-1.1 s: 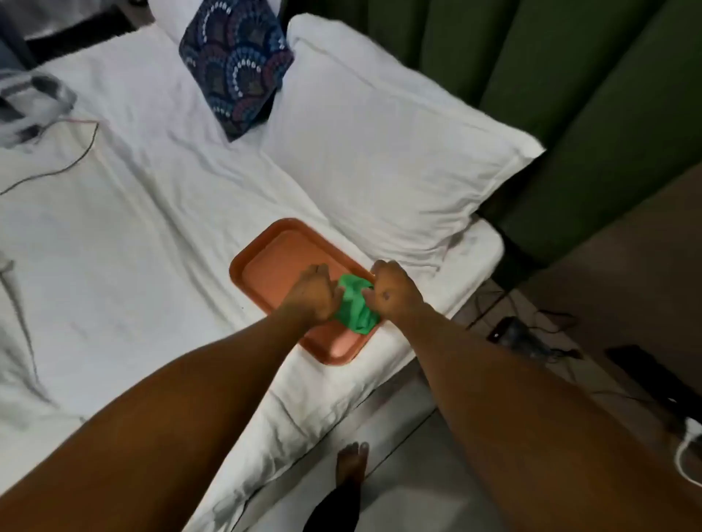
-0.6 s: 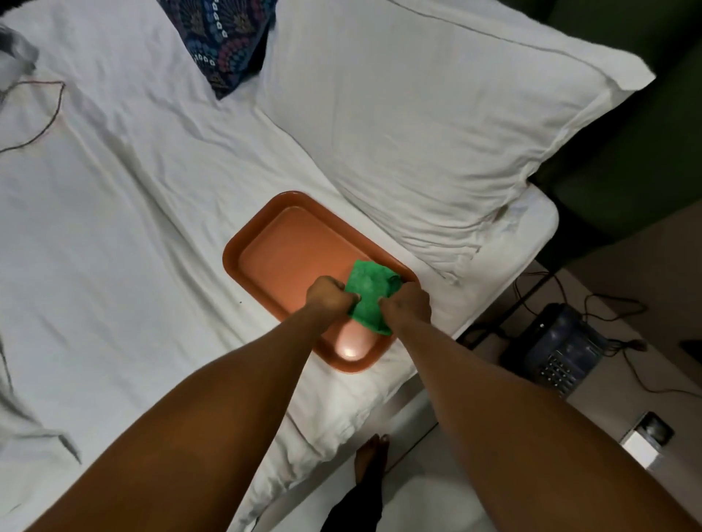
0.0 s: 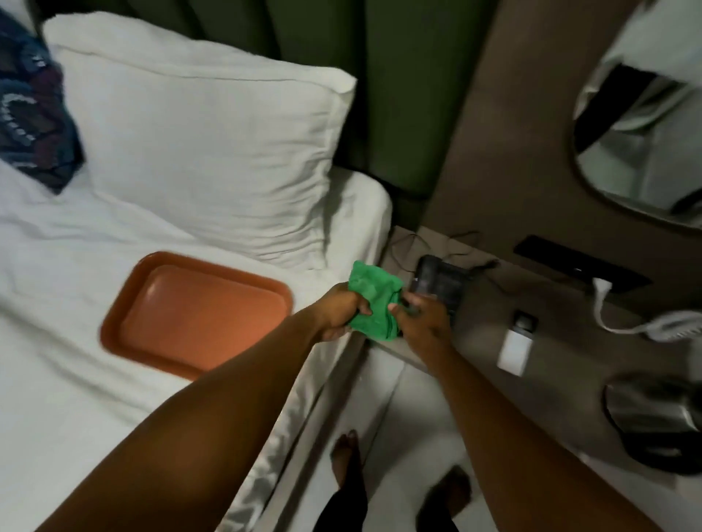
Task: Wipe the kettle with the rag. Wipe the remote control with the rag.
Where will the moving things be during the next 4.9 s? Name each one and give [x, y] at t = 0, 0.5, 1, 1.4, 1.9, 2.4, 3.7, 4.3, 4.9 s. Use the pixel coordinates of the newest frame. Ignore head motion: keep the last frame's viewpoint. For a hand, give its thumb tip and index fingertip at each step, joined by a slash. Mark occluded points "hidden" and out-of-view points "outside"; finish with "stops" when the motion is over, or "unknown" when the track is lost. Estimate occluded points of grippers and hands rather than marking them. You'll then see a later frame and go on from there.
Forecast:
green rag: [375, 299] [587, 361] [619, 379] [666, 375] [651, 382] [651, 374] [566, 366] [514, 314] [518, 322]
left hand: [374, 320]/[388, 304] [574, 373]/[588, 358] [616, 381]/[626, 376] [656, 367]/[663, 369] [640, 370]/[647, 364] [646, 367]/[650, 365] [558, 362]/[561, 351] [526, 365]/[501, 352] [523, 369]/[499, 359]
right hand: [398, 310]/[402, 303] [698, 378]/[701, 371] outside outside outside outside [565, 354]/[556, 355] [521, 326]/[518, 309] [522, 334]/[521, 319]

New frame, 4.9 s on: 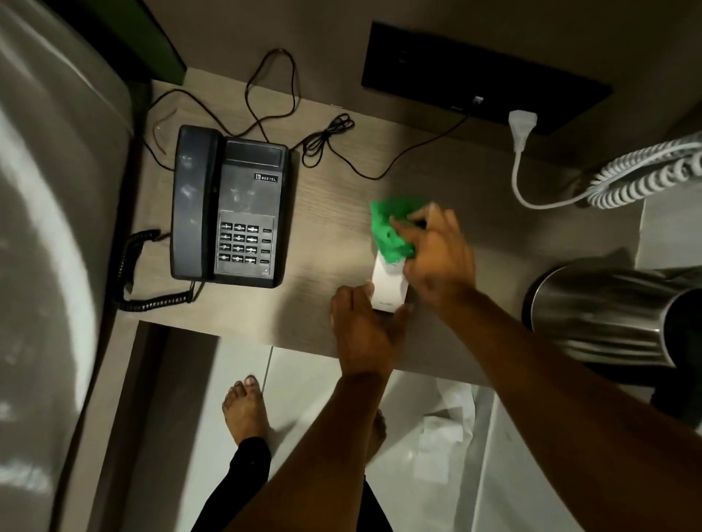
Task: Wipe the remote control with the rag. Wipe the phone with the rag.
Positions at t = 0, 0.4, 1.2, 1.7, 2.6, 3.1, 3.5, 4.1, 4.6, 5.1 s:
green rag: [393, 227] [399, 215] [345, 200] [236, 218] [255, 143] [179, 224] [180, 148] [180, 139] [257, 200] [259, 242]
left hand: [407, 305]/[371, 294] [411, 305]/[369, 295] [296, 275]/[178, 255] [268, 262]/[177, 243] [272, 268]/[174, 242] [241, 255]/[172, 244] [267, 270]/[175, 250] [266, 270]/[176, 250] [274, 270]/[174, 249] [279, 274]/[172, 246]
right hand: [400, 245]/[398, 219] [415, 232]/[404, 205] [354, 230]/[353, 204] [255, 251]/[219, 205] [285, 170]/[261, 121] [189, 258]/[165, 218] [192, 161]/[177, 132] [191, 150]/[176, 129] [288, 235]/[239, 195] [276, 265]/[248, 228]

